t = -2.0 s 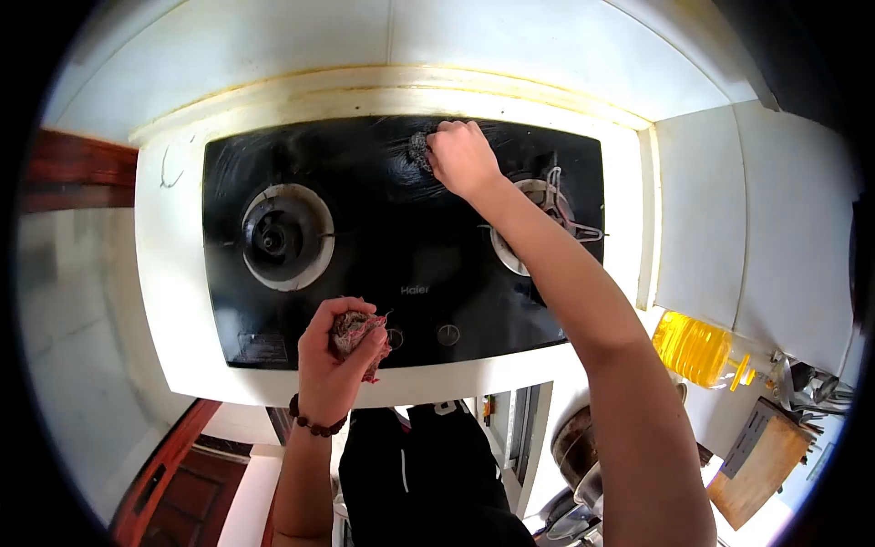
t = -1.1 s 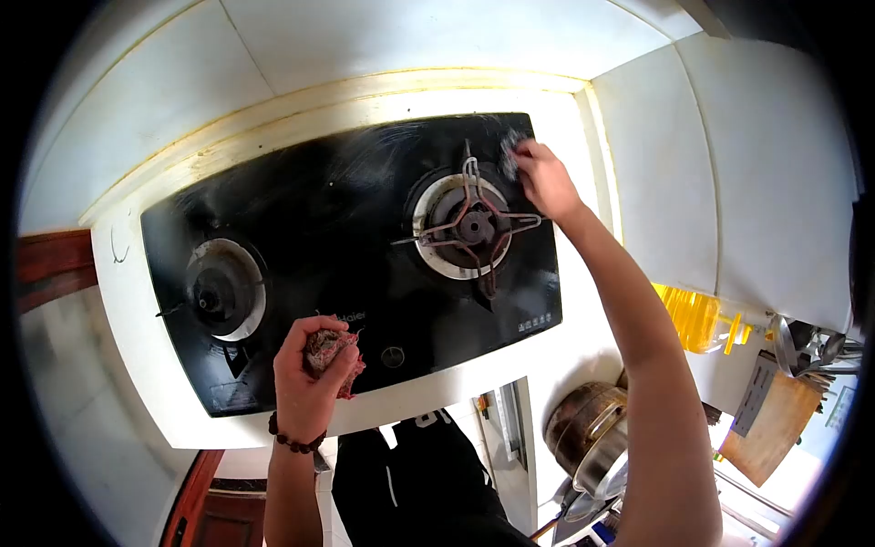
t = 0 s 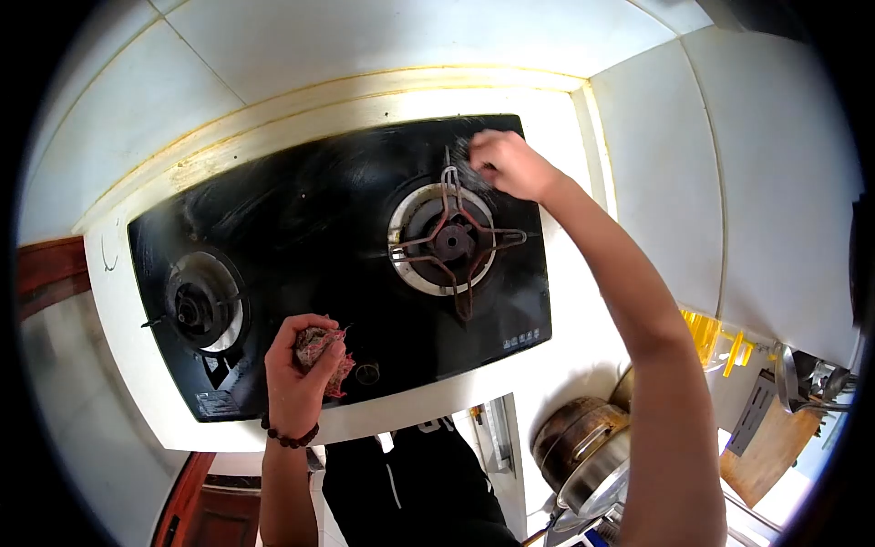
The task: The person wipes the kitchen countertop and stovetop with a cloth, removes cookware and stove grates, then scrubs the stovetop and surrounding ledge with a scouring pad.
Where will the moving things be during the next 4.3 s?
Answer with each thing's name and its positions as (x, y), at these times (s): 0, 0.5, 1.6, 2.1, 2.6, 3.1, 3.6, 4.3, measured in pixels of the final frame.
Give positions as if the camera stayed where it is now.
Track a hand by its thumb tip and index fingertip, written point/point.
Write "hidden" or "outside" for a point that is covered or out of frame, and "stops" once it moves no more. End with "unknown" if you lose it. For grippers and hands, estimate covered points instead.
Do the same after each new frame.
steel wool scouring pad: (470, 164) (460, 119) (390, 143) (532, 177) (512, 310) (378, 311) (348, 302) (267, 338)
pinkish-gray rag: (323, 356) (305, 355) (281, 378) (232, 384) (281, 404) (237, 411) (198, 411) (161, 395)
left hand: (342, 343)/(331, 325) (318, 345)/(308, 326) (291, 368)/(280, 352) (249, 372)/(244, 375) (287, 388)/(294, 406) (255, 414)/(243, 410) (202, 416)/(191, 410) (237, 426)/(218, 408)
right hand: (490, 180)/(486, 175) (465, 127)/(466, 118) (403, 156)/(400, 148) (538, 179)/(537, 171) (505, 339)/(505, 325) (391, 354)/(390, 324) (345, 348)/(346, 326) (267, 384)/(260, 358)

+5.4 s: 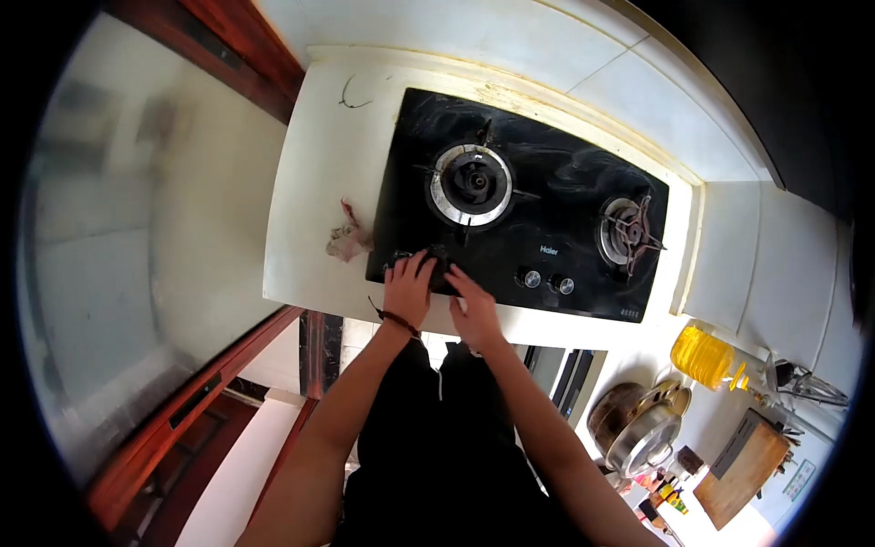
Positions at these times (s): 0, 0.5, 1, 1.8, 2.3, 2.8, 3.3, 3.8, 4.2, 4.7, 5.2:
steel wool scouring pad: (436, 267) (433, 261) (433, 261) (433, 261) (433, 261) (411, 266) (423, 221) (433, 179) (447, 158) (467, 134) (502, 161)
black ring stove grate: (472, 183) (472, 183) (470, 183) (322, 155) stops
left hand: (427, 288)/(433, 256) (409, 182)/(408, 170) (421, 169)/(422, 166) (266, 172)/(263, 168) (274, 178)/(271, 173) (377, 255)/(373, 252) (422, 242)/(408, 214) (423, 192)/(429, 172) (437, 155)/(456, 151) (467, 138)/(477, 124) (434, 148)/(431, 137)
right hand: (456, 297)/(452, 273) (547, 220)/(550, 214) (527, 198)/(528, 193) (374, 131)/(374, 126) (365, 129)/(365, 124) (424, 285)/(413, 265) (435, 240)/(424, 214) (486, 276)/(486, 262) (529, 209)/(530, 202) (476, 140)/(476, 130) (516, 166)/(507, 159)

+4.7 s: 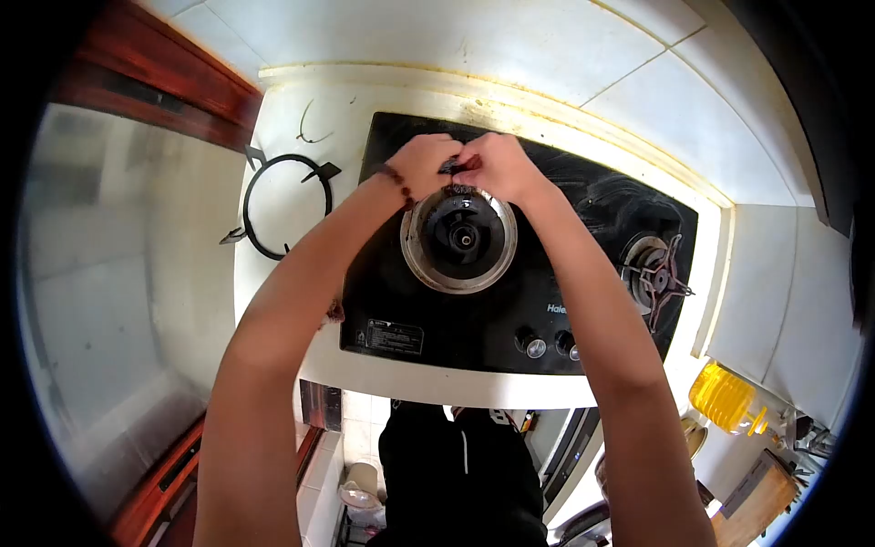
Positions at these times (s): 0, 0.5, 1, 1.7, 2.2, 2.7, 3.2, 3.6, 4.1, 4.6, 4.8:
steel wool scouring pad: (453, 168) (499, 201) (474, 175) (449, 170) (407, 197) (390, 203) (407, 274) (429, 283) (501, 189) (488, 180) (521, 229)
left hand: (451, 176)/(463, 157) (403, 198)/(399, 183) (407, 240)/(402, 232) (378, 230)/(374, 223) (366, 241)/(365, 233) (363, 264)/(355, 238) (388, 295)/(385, 276) (413, 307)/(411, 290) (422, 304)/(416, 297) (411, 306)/(407, 299) (393, 306)/(387, 299)
right hand: (463, 180)/(462, 165) (516, 211)/(504, 202) (494, 197)/(488, 192) (477, 189)/(471, 182) (422, 205)/(416, 203) (403, 223)/(399, 219) (418, 297)/(413, 290) (433, 313)/(429, 304) (518, 217)/(510, 207) (501, 203)/(496, 194) (529, 241)/(524, 234)

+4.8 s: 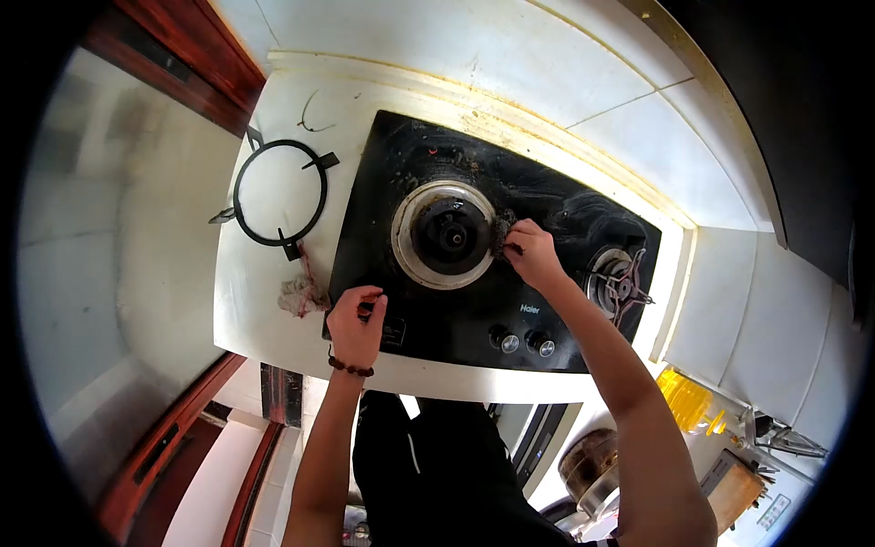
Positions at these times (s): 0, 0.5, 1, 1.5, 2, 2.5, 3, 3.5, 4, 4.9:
steel wool scouring pad: (502, 234) (466, 181) (424, 175) (387, 216) (385, 266) (519, 277) (581, 307) (598, 353) (606, 361) (639, 326)
left hand: (383, 296)/(378, 289) (390, 294)/(385, 287) (362, 289)/(357, 283) (345, 290)/(340, 283) (374, 304)/(373, 288) (478, 343)/(480, 328) (538, 349)/(541, 337) (581, 355)/(585, 343) (597, 330)/(600, 318) (597, 348)/(599, 337)
right hand: (510, 244)/(506, 238) (477, 199)/(475, 190) (441, 193)/(438, 181) (411, 216)/(405, 208) (398, 292)/(397, 284) (526, 298)/(524, 283) (569, 326)/(567, 322) (591, 365)/(591, 354) (627, 357)/(630, 348) (633, 333)/(637, 323)

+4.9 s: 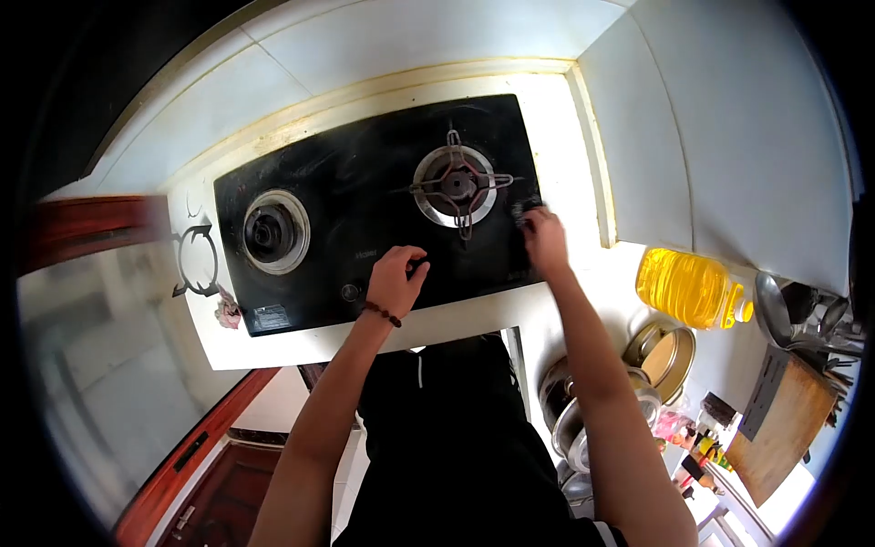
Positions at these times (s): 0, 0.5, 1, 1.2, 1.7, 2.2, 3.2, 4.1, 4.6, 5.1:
steel wool scouring pad: (525, 213) (468, 134) (481, 115) (415, 121) (420, 149) (447, 142) (437, 141) (466, 141) (434, 143) (442, 141)
stove grate with star-shaped wire support: (459, 185) (459, 185) (459, 185) (459, 185) (450, 185) (454, 188) (519, 230) (511, 229) stops
left hand: (425, 265)/(422, 253) (379, 213)/(374, 199) (369, 203)/(363, 193) (388, 156)/(379, 138) (411, 159)/(414, 143) (441, 150)/(445, 140) (423, 158)/(436, 145) (419, 138)/(422, 130) (378, 169)/(377, 167) (377, 172)/(377, 172)
right hand: (528, 225)/(528, 211) (475, 145)/(473, 136) (482, 116)/(479, 111) (427, 116)/(426, 111) (441, 138)/(462, 138) (462, 142)/(476, 145) (525, 184)/(539, 192) (486, 158)/(477, 146) (459, 148)/(454, 141) (465, 150)/(460, 142)

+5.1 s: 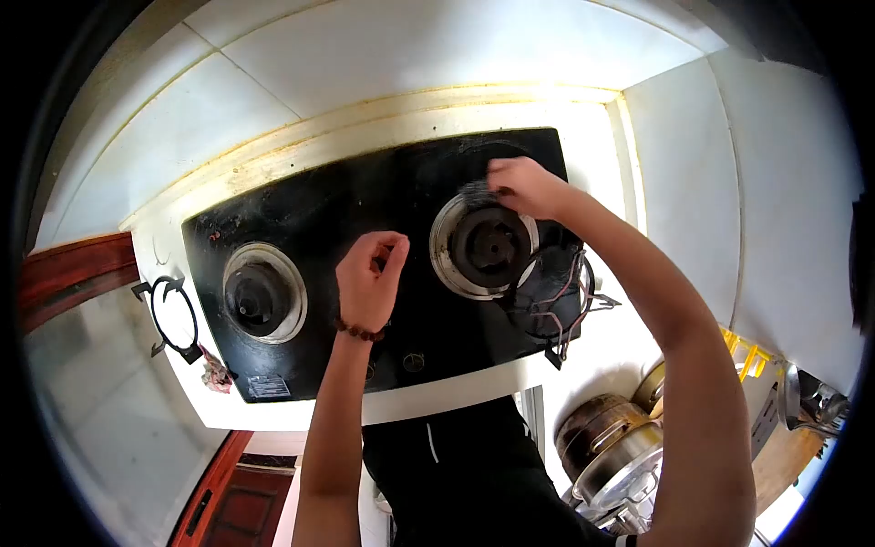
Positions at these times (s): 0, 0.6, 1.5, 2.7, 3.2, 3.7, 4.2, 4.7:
steel wool scouring pad: (477, 193) (449, 199) (426, 215) (444, 202) (390, 244) (361, 314) (299, 356) (286, 367)
left hand: (401, 243)/(398, 240) (388, 267)/(386, 265) (364, 305)/(363, 303) (392, 296)/(390, 294) (377, 301)/(376, 299) (305, 364)/(307, 362) (286, 408)/(286, 403) (251, 416)/(252, 412)
right hand: (503, 203)/(498, 194) (479, 204)/(469, 195) (453, 222)/(443, 216) (452, 207)/(460, 196) (412, 248)/(409, 245) (374, 327)/(365, 320) (306, 358)/(303, 348) (286, 372)/(286, 359)

